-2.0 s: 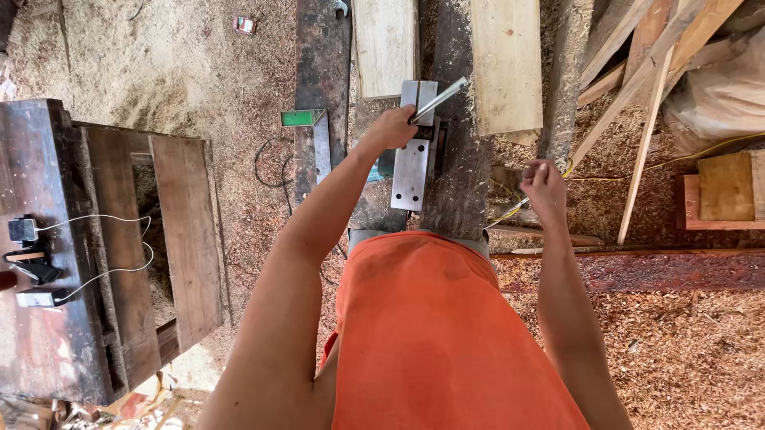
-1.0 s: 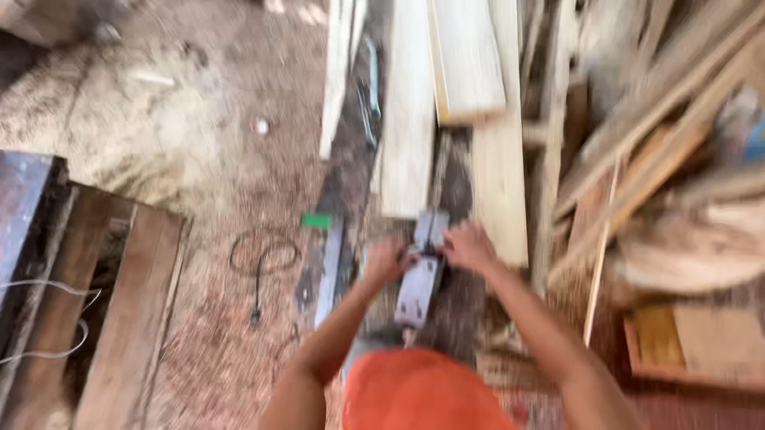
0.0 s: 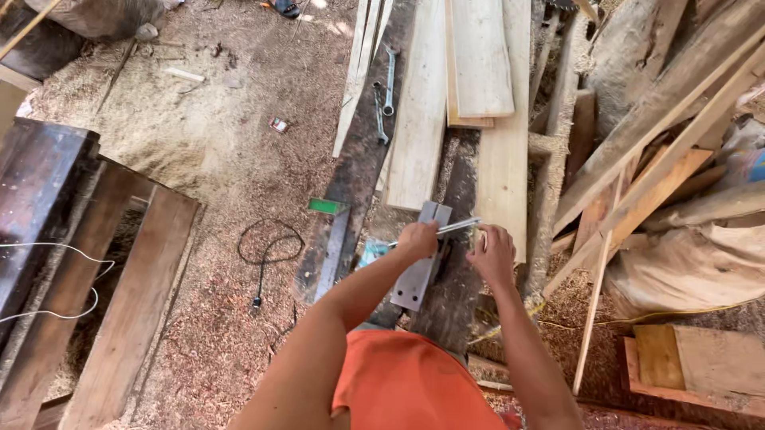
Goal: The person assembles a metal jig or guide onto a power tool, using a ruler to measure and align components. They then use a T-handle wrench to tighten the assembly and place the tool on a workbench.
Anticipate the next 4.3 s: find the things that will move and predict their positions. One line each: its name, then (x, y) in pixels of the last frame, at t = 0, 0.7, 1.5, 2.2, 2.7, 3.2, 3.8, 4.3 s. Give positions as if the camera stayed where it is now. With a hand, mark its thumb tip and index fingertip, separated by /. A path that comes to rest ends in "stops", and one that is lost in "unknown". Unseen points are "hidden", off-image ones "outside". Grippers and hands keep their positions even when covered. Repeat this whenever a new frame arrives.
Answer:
metal T-handle socket wrench: (447, 228) (429, 209) (430, 222) (433, 224) (431, 212) (337, 166) (353, 165) (349, 175)
left hand: (433, 237)/(433, 230) (413, 229)/(407, 224) (424, 232)/(420, 231) (426, 232)/(421, 230) (417, 229)/(411, 229) (347, 173)/(339, 175) (355, 187)/(349, 169) (409, 257)/(389, 241)
right hand: (474, 244)/(480, 228) (494, 285)/(492, 279) (434, 234)/(445, 222) (431, 234)/(446, 229) (489, 319)/(496, 305) outside outside outside

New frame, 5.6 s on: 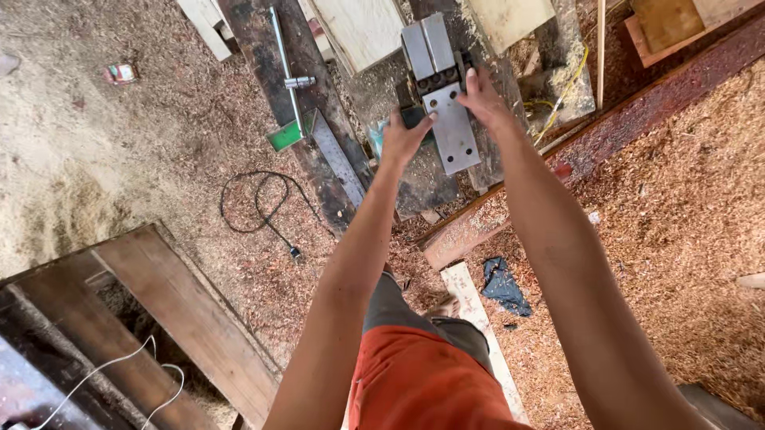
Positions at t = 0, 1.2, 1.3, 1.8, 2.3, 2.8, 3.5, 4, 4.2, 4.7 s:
green electric planer with metal sole and black cord: (440, 96) (514, 402) outside outside outside outside outside outside outside outside
left hand: (433, 117)/(397, 105) (502, 379)/(484, 349) (510, 411)/(493, 393) outside outside outside outside outside outside outside
right hand: (466, 78)/(484, 69) (510, 380)/(510, 362) (511, 411)/(510, 390) outside outside outside outside outside outside outside

